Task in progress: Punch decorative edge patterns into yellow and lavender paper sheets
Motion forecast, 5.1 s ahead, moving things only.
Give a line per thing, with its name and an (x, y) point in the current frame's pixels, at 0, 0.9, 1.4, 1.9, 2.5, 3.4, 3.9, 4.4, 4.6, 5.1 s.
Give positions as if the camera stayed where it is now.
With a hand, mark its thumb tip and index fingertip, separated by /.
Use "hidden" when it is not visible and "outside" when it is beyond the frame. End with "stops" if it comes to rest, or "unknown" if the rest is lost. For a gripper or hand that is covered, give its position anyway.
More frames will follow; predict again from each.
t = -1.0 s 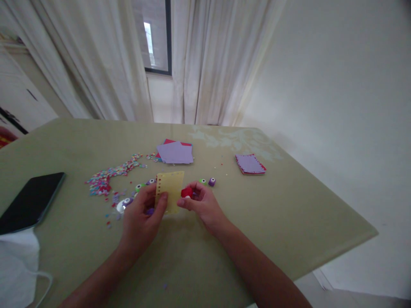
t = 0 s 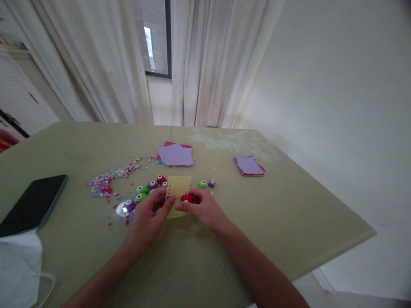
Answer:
yellow paper sheet: (179, 194) (174, 195) (175, 191) (166, 188) (155, 183) (164, 186) (165, 187) (167, 189) stops
red craft punch: (187, 198) (184, 201) (185, 198) (222, 178) (219, 181) stops
purple craft punch: hidden hidden hidden (164, 192) (171, 191) (182, 189) (184, 191) (184, 191) (181, 197) (180, 198)
left hand: (175, 197)/(175, 192) (186, 205)/(185, 197) (184, 202)/(183, 198) unknown
right hand: (173, 207)/(175, 201) (174, 207)/(175, 206) (173, 205)/(177, 202) (220, 178)/(220, 171) (164, 210)/(164, 197) (185, 189)/(183, 179) (179, 195)/(181, 183) (182, 193)/(183, 182) (177, 200)/(179, 188) (175, 201)/(175, 197)

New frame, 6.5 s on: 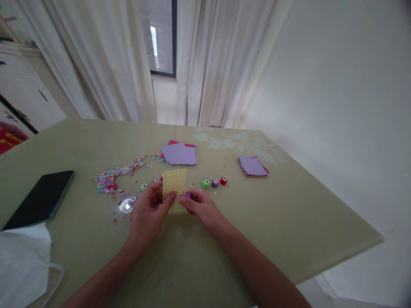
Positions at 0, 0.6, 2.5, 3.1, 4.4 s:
yellow paper sheet: (174, 188) (175, 188) (133, 169) (138, 171) (175, 178)
purple craft punch: (185, 198) (185, 201) hidden (231, 178) (231, 178)
purple craft punch: hidden hidden (151, 210) (169, 209) (182, 197)
left hand: (176, 192)/(167, 184) (176, 193)/(169, 186) (152, 177)/(153, 174) (154, 179)/(158, 180) (178, 192)/(176, 187)
right hand: (178, 199)/(179, 202) (173, 210)/(175, 198) (228, 173)/(225, 170) (168, 215)/(165, 204) (176, 206)/(182, 192)

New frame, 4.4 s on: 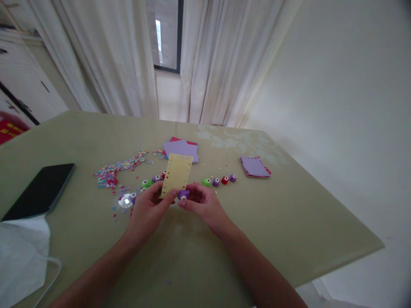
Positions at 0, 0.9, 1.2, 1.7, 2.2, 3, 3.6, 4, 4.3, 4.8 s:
yellow paper sheet: (177, 175) (180, 178) (176, 181) (176, 179) (165, 176) (184, 194) (180, 188) (180, 189) (178, 192) (185, 187)
purple craft punch: (184, 196) (188, 195) (186, 196) (185, 195) (200, 180) hidden hidden hidden hidden hidden
left hand: (179, 190)/(177, 185) (184, 192)/(184, 187) (192, 202)/(188, 195) (190, 200)/(187, 195) (167, 180)/(175, 183) (187, 201)/(181, 197) (175, 185)/(172, 183) (171, 185)/(171, 182) (174, 185)/(169, 186) (177, 186)/(174, 182)
right hand: (177, 204)/(183, 190) (180, 198)/(181, 193) (177, 201)/(181, 196) (176, 201)/(180, 193) (198, 186)/(195, 174) (178, 196)/(181, 187) (188, 188)/(183, 187) (188, 188)/(183, 186) (191, 188)/(187, 186) (198, 180)/(198, 180)

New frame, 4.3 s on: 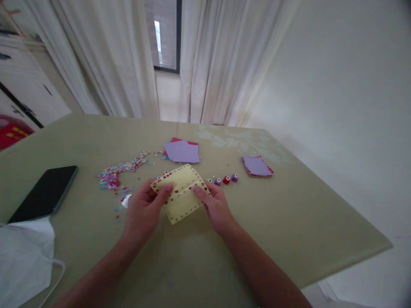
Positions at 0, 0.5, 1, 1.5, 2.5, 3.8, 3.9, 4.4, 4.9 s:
yellow paper sheet: (180, 192) (187, 187) (191, 192) (191, 196) (189, 210) (184, 212) (185, 212) (185, 211) (185, 207)
left hand: (176, 185)/(171, 186) (178, 186)/(176, 182) (183, 193)/(179, 183) (187, 194)/(185, 192) (195, 207)/(199, 204) (193, 202)/(199, 208) (192, 201)/(199, 206) (194, 202)/(198, 210) (193, 200)/(198, 203)
right hand: (193, 188)/(189, 186) (200, 180)/(200, 180) (205, 180)/(202, 178) (195, 186)/(197, 184) (190, 196)/(194, 191) (192, 190)/(192, 181) (192, 190)/(192, 182) (191, 189)/(192, 183) (195, 186)/(194, 179)

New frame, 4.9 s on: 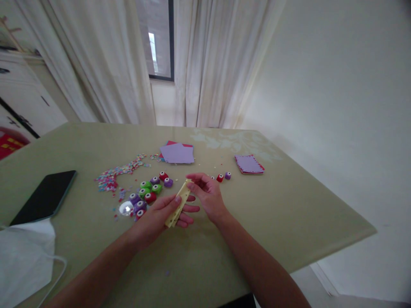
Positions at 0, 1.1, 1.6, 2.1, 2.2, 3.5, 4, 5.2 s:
yellow paper sheet: (179, 204) (177, 183) (176, 192) (174, 189) (175, 190) (160, 183) (166, 192) (173, 197)
purple craft punch: hidden (187, 187) (187, 187) hidden hidden (176, 189) (179, 179) (180, 183)
left hand: (186, 196)/(192, 200) (172, 186)/(175, 191) (178, 192)/(180, 194) (165, 183)/(165, 185) (164, 182)/(164, 184) (160, 177)/(164, 178) (172, 186)/(171, 183) (176, 190)/(173, 184)
right hand: (187, 183)/(187, 178) (193, 177)/(193, 169) (178, 192)/(177, 194) (183, 189)/(182, 190) (184, 188)/(182, 189) (176, 194)/(175, 185) (178, 181)/(177, 176) (172, 191)/(176, 179)

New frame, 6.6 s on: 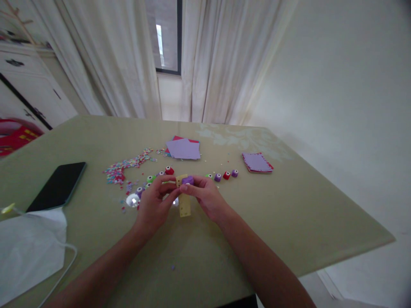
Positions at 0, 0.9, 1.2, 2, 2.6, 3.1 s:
left hand: (183, 187)/(175, 180) (187, 188)/(180, 177) (187, 189)/(181, 177) (189, 190)/(182, 176) (190, 193)/(186, 181) (187, 190)/(187, 179)

